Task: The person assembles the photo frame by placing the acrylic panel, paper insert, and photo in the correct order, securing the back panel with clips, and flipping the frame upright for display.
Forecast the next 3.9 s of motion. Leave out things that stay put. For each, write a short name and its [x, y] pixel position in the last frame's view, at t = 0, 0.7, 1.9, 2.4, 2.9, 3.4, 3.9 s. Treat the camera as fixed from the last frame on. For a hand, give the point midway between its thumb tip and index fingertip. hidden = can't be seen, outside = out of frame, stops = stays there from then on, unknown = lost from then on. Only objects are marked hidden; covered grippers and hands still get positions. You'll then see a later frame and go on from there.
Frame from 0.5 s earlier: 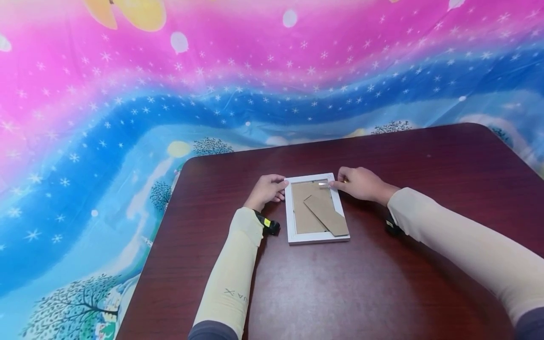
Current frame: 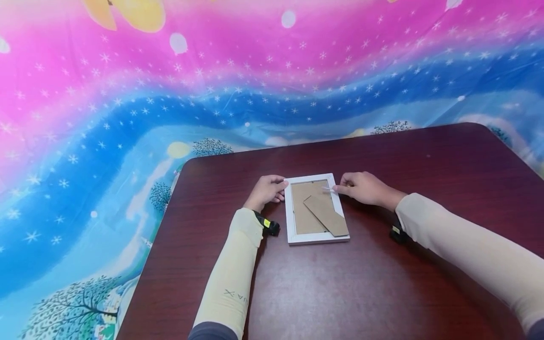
right hand: [342, 190] [351, 198] stops

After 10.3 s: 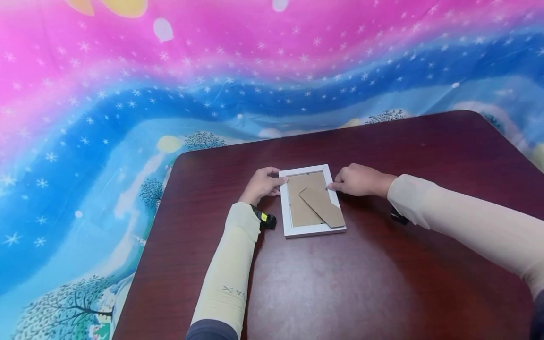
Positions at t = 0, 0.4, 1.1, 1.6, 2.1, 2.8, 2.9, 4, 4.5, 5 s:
small flat metal pry tool: [328, 188] [328, 188] [327, 188] [327, 188] [328, 188] [327, 187] [327, 187] [331, 188] [331, 195] [330, 201]
right hand: [341, 190] [340, 190] [339, 190] [338, 190] [338, 190] [340, 189] [340, 189] [344, 191] [343, 198] [340, 205]

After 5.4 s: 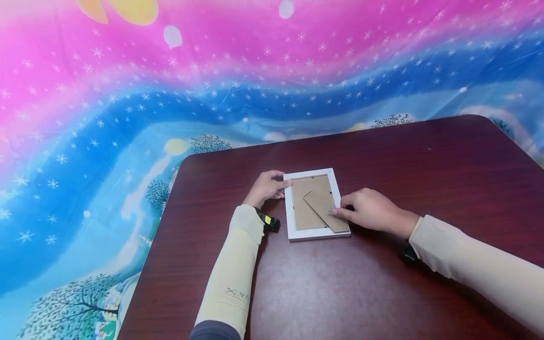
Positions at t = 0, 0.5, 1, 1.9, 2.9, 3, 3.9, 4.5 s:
small flat metal pry tool: [332, 212] [331, 217] [330, 223] stops

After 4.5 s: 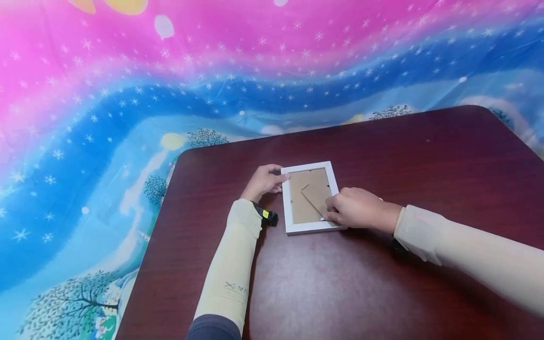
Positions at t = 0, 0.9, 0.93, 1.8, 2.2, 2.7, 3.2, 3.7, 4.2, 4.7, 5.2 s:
small flat metal pry tool: [324, 218] [323, 219] [324, 218] [327, 219] [329, 218] [327, 214] [321, 211] [315, 208] [309, 204] [305, 199] [298, 197]
right hand: [334, 217] [334, 218] [334, 218] [338, 217] [341, 217] [339, 214] [333, 211] [326, 207] [321, 204] [316, 198] [309, 194]

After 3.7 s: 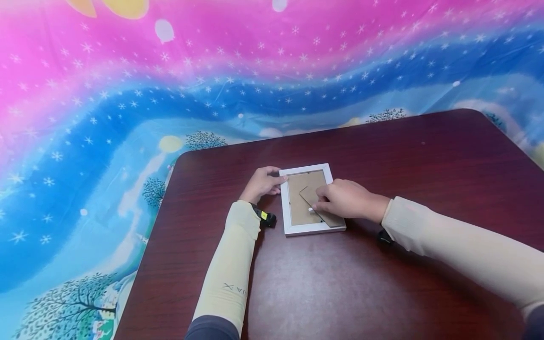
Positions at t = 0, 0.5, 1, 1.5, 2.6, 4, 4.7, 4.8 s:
small flat metal pry tool: [313, 209] [308, 205] [303, 200] [297, 198] [292, 202] stops
right hand: [324, 207] [319, 205] [314, 199] [307, 196] [302, 199] stops

